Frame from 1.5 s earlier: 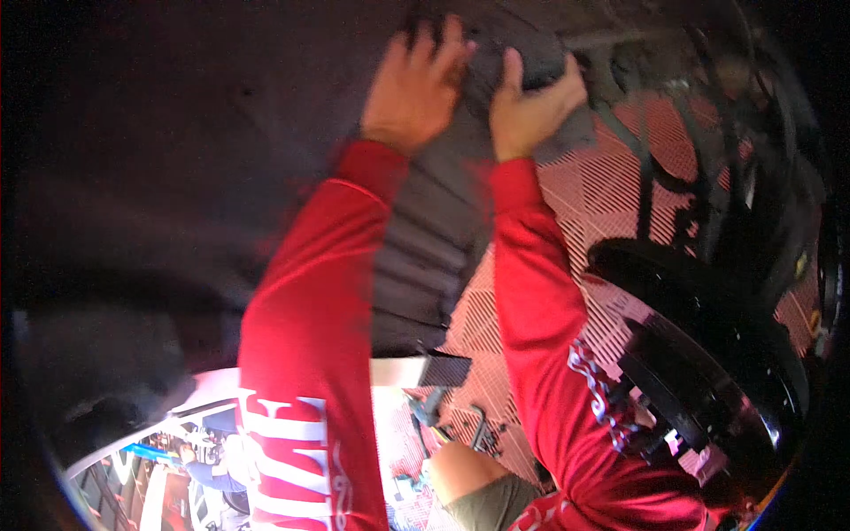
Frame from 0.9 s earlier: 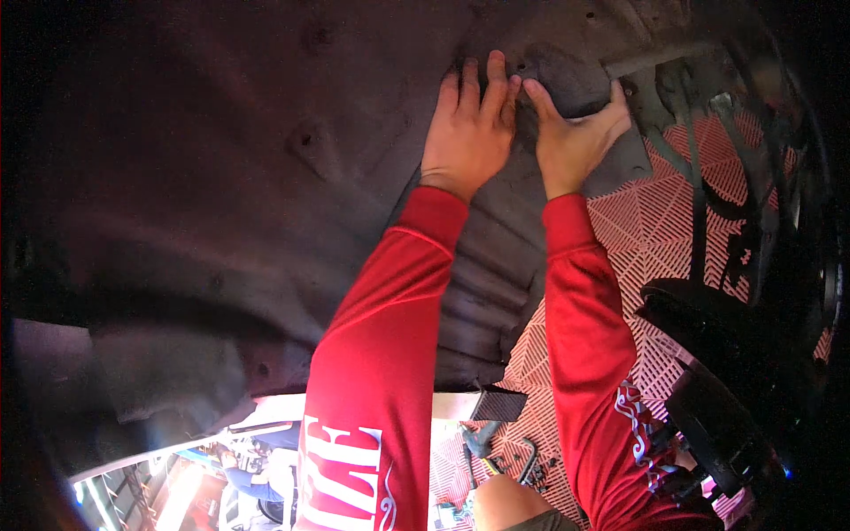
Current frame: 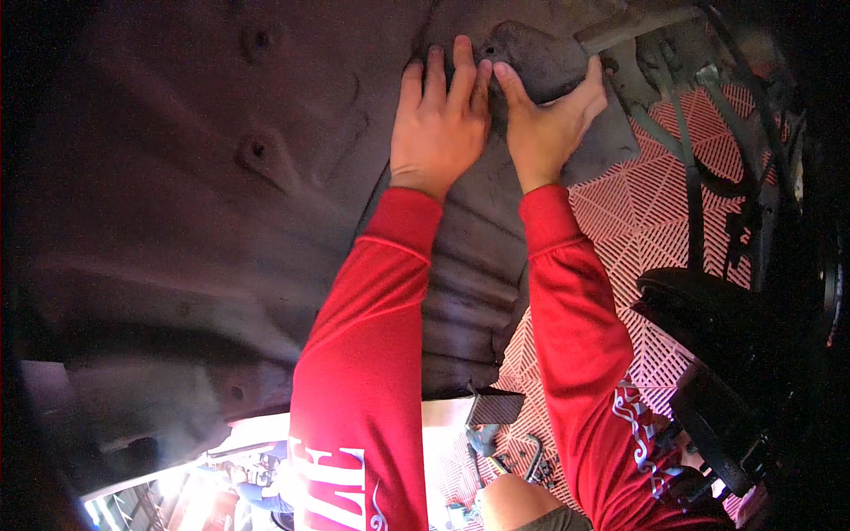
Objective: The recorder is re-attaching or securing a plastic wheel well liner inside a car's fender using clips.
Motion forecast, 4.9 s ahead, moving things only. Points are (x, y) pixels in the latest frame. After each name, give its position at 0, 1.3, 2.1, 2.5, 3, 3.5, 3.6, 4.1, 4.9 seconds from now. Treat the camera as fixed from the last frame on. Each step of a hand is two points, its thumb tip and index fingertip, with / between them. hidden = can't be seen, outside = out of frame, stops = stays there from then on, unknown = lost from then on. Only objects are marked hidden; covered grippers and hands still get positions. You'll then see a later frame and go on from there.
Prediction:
black plastic wheel well liner: (305, 199) (334, 130) (283, 164) (321, 160) (322, 135) (283, 111) (296, 104) (296, 149) (252, 159)
left hand: (477, 103)/(482, 62) (513, 102)/(515, 56) (504, 120)/(500, 77) (356, 307)/(332, 258) (150, 72)/(105, 83) unknown
right hand: (495, 69)/(596, 58) (103, 200)/(206, 21) (182, 275)/(137, 143) (287, 143)/(292, 57) (280, 181)/(364, 95) (258, 180)/(328, 101) (249, 160)/(325, 82) (253, 223)/(329, 105) (190, 376)/(205, 265)

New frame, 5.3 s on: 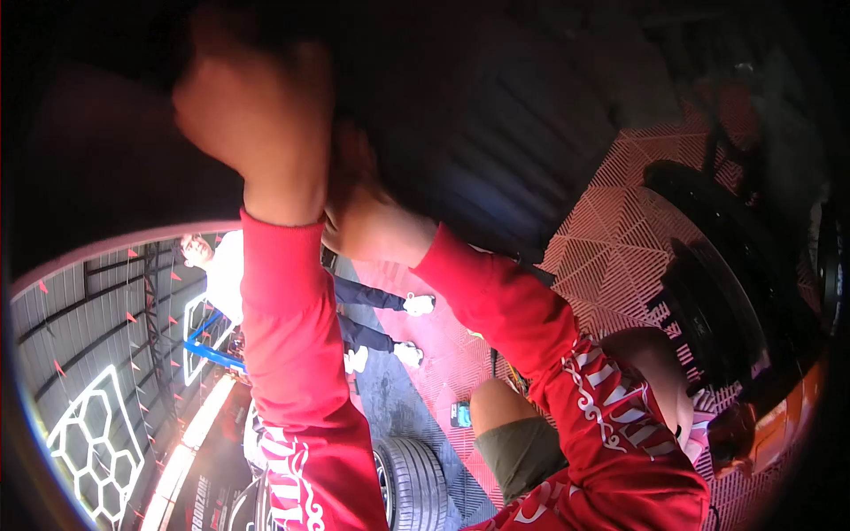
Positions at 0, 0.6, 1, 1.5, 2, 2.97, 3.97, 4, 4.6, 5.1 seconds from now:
black plastic wheel well liner: (385, 80) (387, 50) (364, 51) (363, 34) (374, 37) (405, 27) (407, 35) (407, 36) (404, 47) (405, 45)
left hand: (259, 42)/(236, 32) (255, 42)/(232, 35) (243, 28)/(221, 49) (243, 54)/(218, 54) (225, 33)/(217, 52) (285, 236)/(240, 208) (316, 162)/(261, 172) (310, 155)/(262, 170) (295, 146)/(342, 210) (283, 168)/(335, 221)
right hand: (302, 212)/(308, 142) (279, 190)/(285, 132) (284, 165)/(350, 112) (280, 160)/(360, 82) (279, 165)/(349, 91) (264, 153)/(340, 92) (268, 149)/(352, 97) (268, 149)/(351, 97) (316, 152)/(356, 89) (329, 147)/(405, 50)

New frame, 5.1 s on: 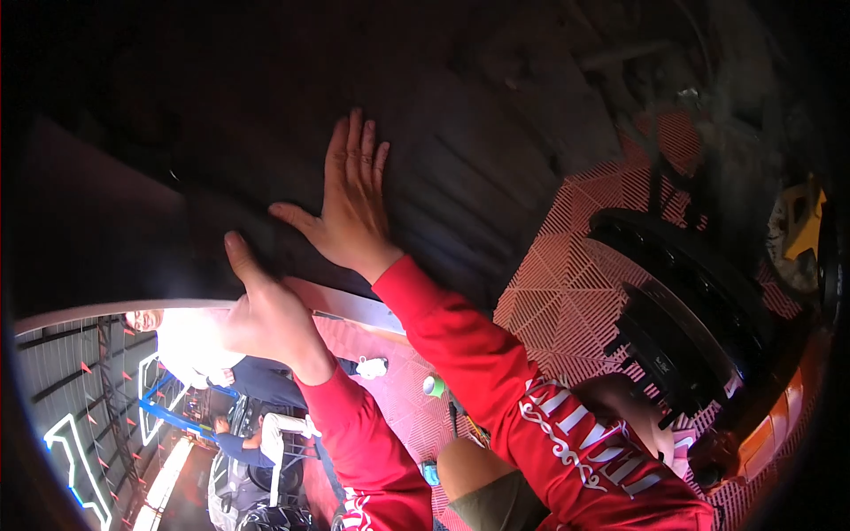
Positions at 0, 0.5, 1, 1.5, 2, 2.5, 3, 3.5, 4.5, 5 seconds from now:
black plastic wheel well liner: (345, 113) (296, 117) (324, 103) (330, 118) (335, 134) (350, 153) (348, 142) (326, 132) (323, 143) hidden
left hand: (231, 231)/(278, 284) (186, 266)/(217, 278) (362, 179)/(298, 102) (299, 212)/(247, 133) (306, 203)/(251, 135) (300, 201)/(258, 133) (304, 200)/(253, 125) (316, 203)/(258, 138) (327, 253)/(310, 190) (440, 424)/(432, 425)
right hand: (274, 211)/(345, 118) (238, 216)/(313, 113) (267, 197)/(310, 114) (542, 50)/(603, 51) (544, 39)/(581, 39) (546, 57)/(584, 44) (543, 49)/(586, 35) (405, 141)/(434, 109) (283, 189)/(316, 112) unknown

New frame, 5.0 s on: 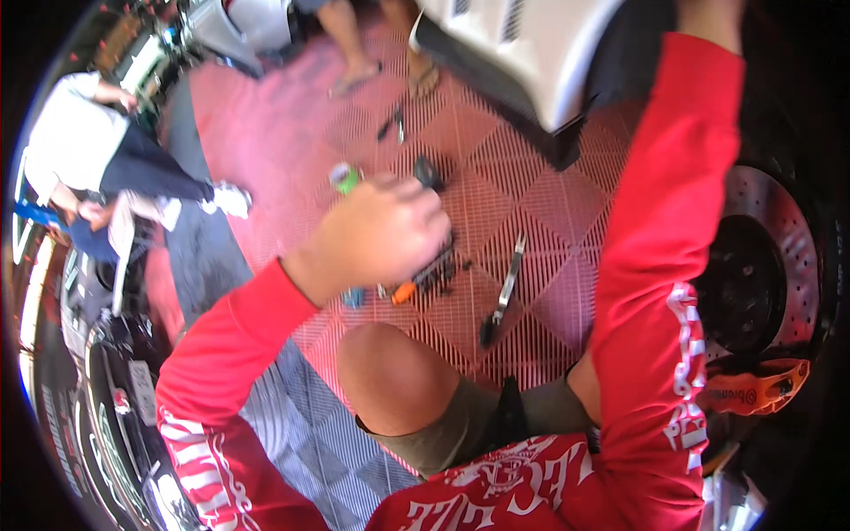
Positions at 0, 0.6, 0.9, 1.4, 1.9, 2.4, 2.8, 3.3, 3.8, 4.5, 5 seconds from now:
black plastic wheel well liner: hidden hidden hidden hidden (717, 102) (709, 72) (694, 41) stops
small black plastic push clip: hidden hidden hidden hidden hidden (426, 234) (480, 207) (509, 172) (538, 183) (522, 74) (725, 55)
left hand: (425, 240)/(413, 237) (415, 306)/(412, 305) (411, 280)/(410, 278) (434, 256)/(430, 246) (445, 242)/(442, 237) (435, 233)/(432, 230) (481, 213)/(487, 200) (486, 173)/(504, 152) (516, 195)/(522, 159) (470, 84)/(487, 59) (705, 54)/(708, 20)

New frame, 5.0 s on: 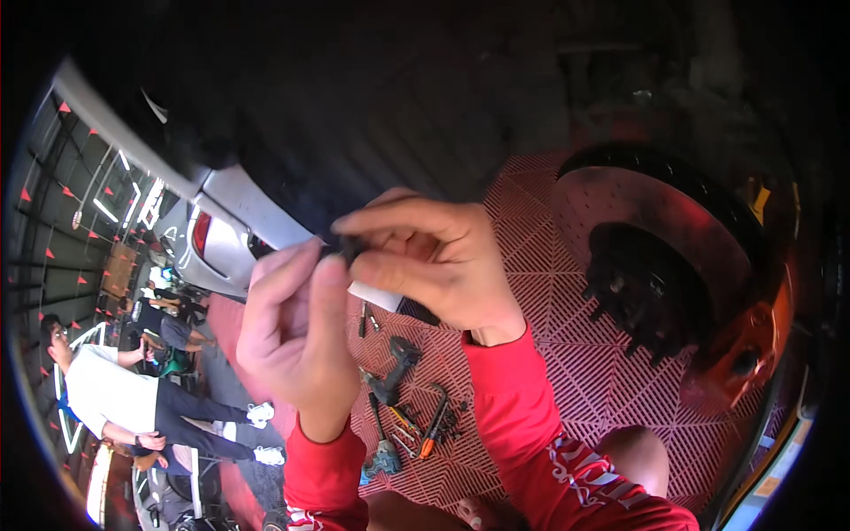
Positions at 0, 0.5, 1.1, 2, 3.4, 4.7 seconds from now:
black plastic wheel well liner: (365, 86) (365, 86) (381, 96) (332, 72) (326, 73) (344, 51)
small black plastic push clip: (344, 248) (390, 158) (355, 86) (341, 58) (352, 19) (361, 38)
left hand: (332, 271)/(315, 247) (387, 188)/(365, 159) (319, 137)/(346, 81) (282, 115)/(300, 57) (285, 146)/(300, 63) (285, 101)/(322, 32)
right hand: (355, 271)/(342, 232) (393, 182)/(405, 143) (337, 96)/(361, 77) (324, 68)/(345, 50) (350, 29)/(363, 10) (348, 53)/(356, 34)

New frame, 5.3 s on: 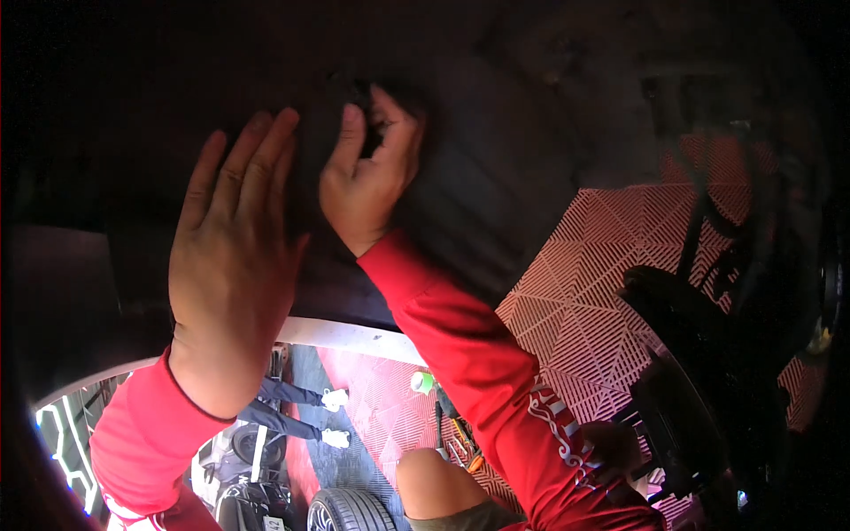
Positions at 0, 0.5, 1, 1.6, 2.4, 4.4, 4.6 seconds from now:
black plastic wheel well liner: (332, 133) (357, 214) hidden hidden hidden hidden hidden
small black plastic push clip: (361, 96) hidden hidden (500, 451) (516, 443) (522, 447) (534, 433)
left hand: (291, 239)/(287, 133) (325, 179)/(325, 130) (460, 391)/(464, 377) (476, 444)/(474, 440) (484, 432)/(482, 425) (519, 449)/(520, 443) (517, 439)/(517, 436)
right hand: (349, 105)/(370, 84) (452, 99)/(458, 95) unknown

